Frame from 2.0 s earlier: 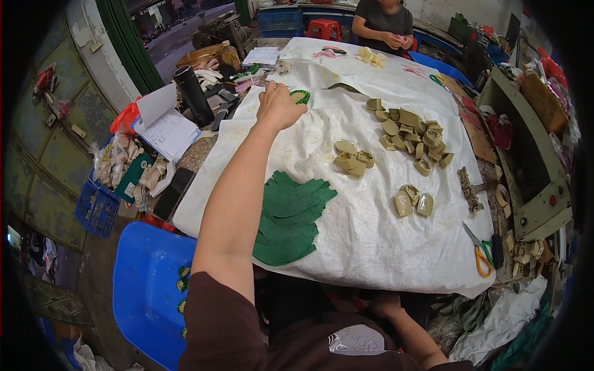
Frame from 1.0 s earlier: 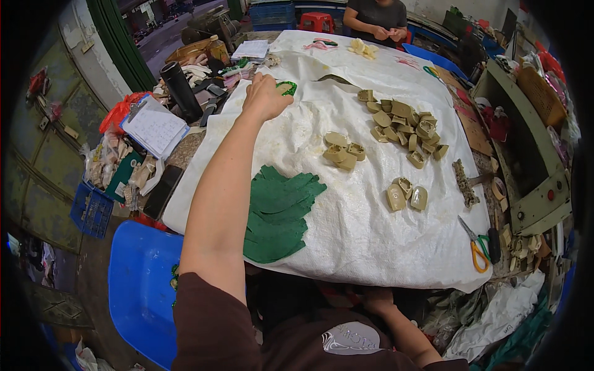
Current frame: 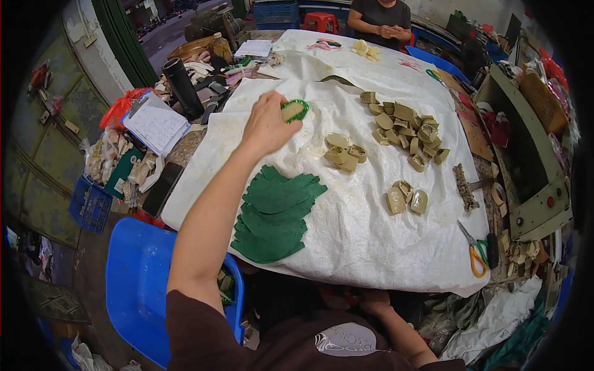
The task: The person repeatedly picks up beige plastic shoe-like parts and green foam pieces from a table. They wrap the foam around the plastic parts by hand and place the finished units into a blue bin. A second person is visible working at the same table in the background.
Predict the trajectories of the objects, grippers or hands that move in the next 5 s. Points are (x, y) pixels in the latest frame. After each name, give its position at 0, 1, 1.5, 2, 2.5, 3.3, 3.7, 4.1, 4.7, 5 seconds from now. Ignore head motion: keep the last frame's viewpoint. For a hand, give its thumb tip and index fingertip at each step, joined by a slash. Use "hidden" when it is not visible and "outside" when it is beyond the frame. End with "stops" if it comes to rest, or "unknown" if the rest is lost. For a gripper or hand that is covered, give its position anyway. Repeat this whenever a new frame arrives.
beige heel covered in green glitter: (293, 111) (298, 145) (291, 87) (299, 129) (236, 228) (209, 271) (212, 271) (210, 275) (212, 267) (212, 267)
left hand: (296, 123)/(281, 104) (300, 159)/(289, 136) (295, 100)/(277, 80) (301, 143)/(288, 119) (242, 239)/(228, 214) (217, 275)/(202, 265) (222, 277)/(206, 267) (220, 279)/(204, 271) (217, 287)/(204, 273) (245, 265)/(239, 244)
right hand: (353, 296)/(356, 282) (352, 293)/(356, 283) (351, 292)/(356, 281) (350, 293)/(358, 279) (350, 292)/(357, 279) (355, 294)/(355, 281) (353, 295)/(357, 283) (354, 292)/(359, 280) (336, 297)/(327, 283) (301, 252)/(285, 241)

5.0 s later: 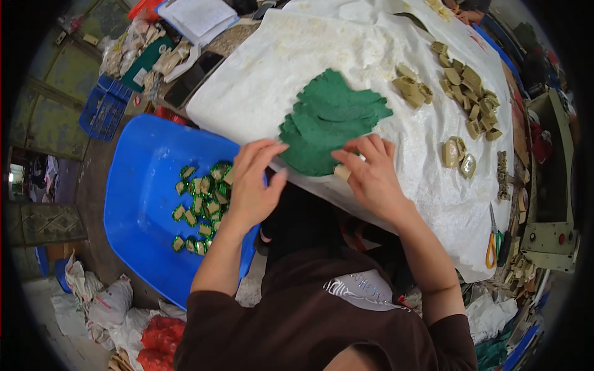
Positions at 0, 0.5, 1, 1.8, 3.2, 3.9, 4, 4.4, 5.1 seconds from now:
curved green strip with glitter face: (320, 141) (320, 149) (347, 152) (392, 186) (388, 185) (403, 199) (401, 199) (408, 197) (413, 201)
beige plastic heel block: (468, 166) (468, 166) (468, 166) (468, 166) (463, 222) (423, 218) (421, 216) (416, 211) (416, 208)
left hand: (281, 176)/(282, 149) (305, 178)/(313, 150) (303, 179)/(314, 144) (401, 186)/(408, 187) (388, 180)/(401, 175) (404, 201)/(418, 192) (402, 202)/(416, 194) (405, 198)/(413, 184) (402, 211)/(415, 197)
right hand: (351, 174)/(338, 158) (342, 165)/(337, 163) (387, 170)/(383, 161) (473, 182)/(477, 153) (459, 232)/(469, 216) (422, 220)/(441, 213) (420, 220)/(438, 211) (413, 223)/(427, 208) (415, 225)/(420, 208)

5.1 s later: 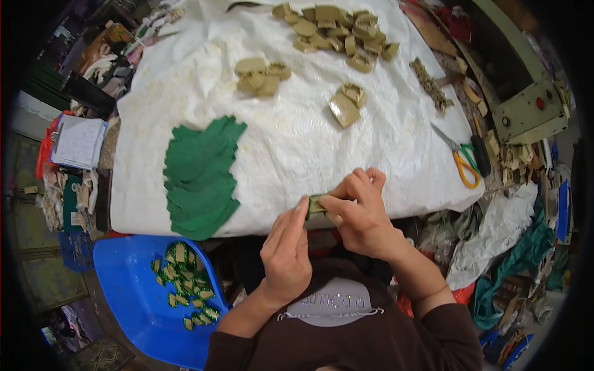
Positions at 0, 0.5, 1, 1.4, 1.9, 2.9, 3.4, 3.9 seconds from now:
curved green strip with glitter face: (312, 199) (316, 223) (291, 198) (322, 210) (316, 212) (315, 214) (317, 216) (319, 201)
beige plastic heel block: (319, 205) (328, 230) (298, 210) (315, 236) (321, 225) (318, 219) (323, 217) (333, 207)
left hand: (299, 222)/(305, 198) (322, 220)/(311, 222) (287, 223)/(286, 221) (305, 244)/(302, 245) (312, 237)/(314, 240) (311, 222)/(304, 214) (321, 213)/(311, 211) (314, 248)/(308, 203)
right hand: (335, 218)/(321, 204) (332, 233)/(316, 223) (320, 240)/(312, 218) (350, 202)/(329, 193) (341, 227)/(322, 206) (332, 214)/(319, 192) (323, 214)/(328, 205) (337, 228)/(335, 180)

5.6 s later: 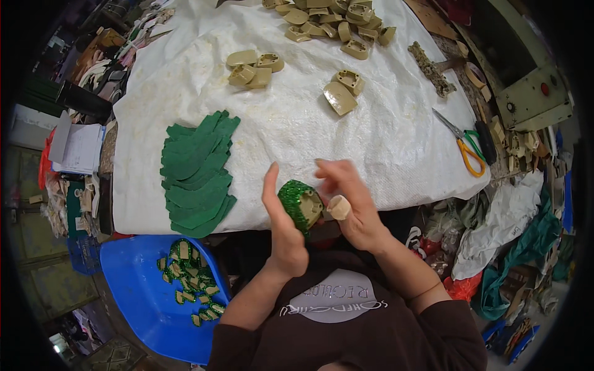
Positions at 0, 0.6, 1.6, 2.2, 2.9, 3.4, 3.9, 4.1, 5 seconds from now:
curved green strip with glitter face: (293, 197) (310, 214) (314, 205) (302, 210) (164, 260) (164, 260) hidden hidden hidden
beige plastic heel block: (307, 207) (313, 215) (314, 207) (302, 213) (164, 260) (164, 260) hidden hidden hidden
curved green strip with glitter face: hidden (195, 199) (195, 199) (195, 199) (195, 199) (229, 163) (255, 192) (268, 174) (289, 179)
beige plastic heel block: (349, 82) (349, 82) (349, 82) (349, 82) (349, 82) (349, 82) (349, 82) (349, 82) (389, 101)
beige plastic heel block: (340, 98) (340, 98) (340, 98) (340, 98) (340, 98) (340, 98) (340, 98) (340, 98) (365, 103)
left hand: (288, 228)/(275, 169) (314, 226)/(305, 189) (324, 207)/(303, 198) (325, 211)/(292, 203) (179, 257)/(158, 245) (183, 214)/(178, 188) (254, 192)/(271, 175) (263, 177)/(286, 164) (288, 182)/(302, 173)
right hand: (321, 205)/(316, 166) (328, 185)/(312, 192) (333, 191)/(307, 184) (310, 212)/(305, 178) (226, 204)/(209, 198) (256, 184)/(250, 172) (341, 144)/(321, 129) (349, 117)/(323, 108) (393, 107)/(395, 97)

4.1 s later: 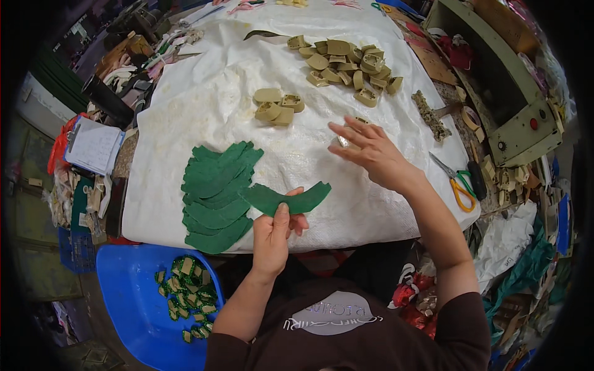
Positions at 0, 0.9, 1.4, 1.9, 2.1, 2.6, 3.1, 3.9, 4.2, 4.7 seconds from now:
curved green strip with glitter face: (286, 203) (302, 209) (300, 208) (294, 216) (301, 225) (304, 230) (307, 225) (325, 228) (326, 240) (308, 235)
beige plastic heel block: (362, 123) (392, 146) (375, 193) (358, 227) (330, 239) (330, 241) (325, 233) (334, 234) (339, 246) (320, 240)
beige plastic heel block: (348, 139) (372, 147) (371, 162) stops
left hand: (283, 205)/(301, 196) (302, 211)/(313, 205) (297, 210)/(306, 199) (282, 221)/(298, 204) (292, 231)/(312, 214) (296, 236)/(316, 216) (304, 237)/(313, 218) (319, 239)/(325, 226) (333, 237)/(323, 236) (306, 247)/(310, 244)
right hand: (357, 158)/(336, 150) (395, 151)/(398, 143) (383, 199)/(374, 179) (360, 232)/(368, 211) (335, 237)/(339, 229) (331, 241)/(336, 231) (327, 244)/(329, 228) (342, 236)/(332, 227) (346, 248)/(330, 237) (326, 252)/(318, 237)

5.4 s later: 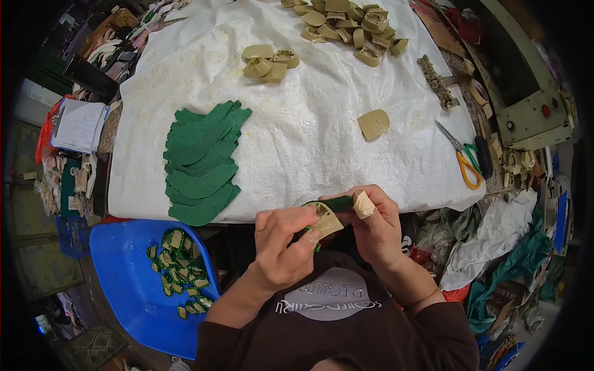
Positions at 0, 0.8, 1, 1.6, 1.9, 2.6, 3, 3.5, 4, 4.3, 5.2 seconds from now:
curved green strip with glitter face: (327, 204) (317, 203) (325, 220) (319, 203) (323, 203) (327, 197) (311, 199) (322, 219) (311, 198) (302, 202) (302, 182)
beige plastic heel block: (322, 222) (310, 207) (325, 223) (324, 207) (327, 205) (341, 198) (318, 216) (329, 232) (321, 210) (315, 204) (303, 181)
left hand: (313, 230)/(314, 233) (311, 220)/(300, 217) (322, 226)/(311, 229) (323, 211)/(312, 202) (327, 213)/(318, 204) (308, 221)/(304, 170) (308, 213)/(309, 178) (316, 219)/(312, 172) (309, 206)/(303, 172) (280, 206)/(292, 161) (314, 194)/(294, 167)
right hand: (362, 199)/(342, 194) (351, 197)/(330, 187) (336, 213)/(323, 193) (334, 200)/(330, 192) (333, 204)/(335, 194) (343, 218)/(351, 169) (319, 235)/(323, 192) (323, 217)/(311, 206) (327, 213)/(316, 184) (332, 206)/(319, 173) (289, 74)/(273, 46)

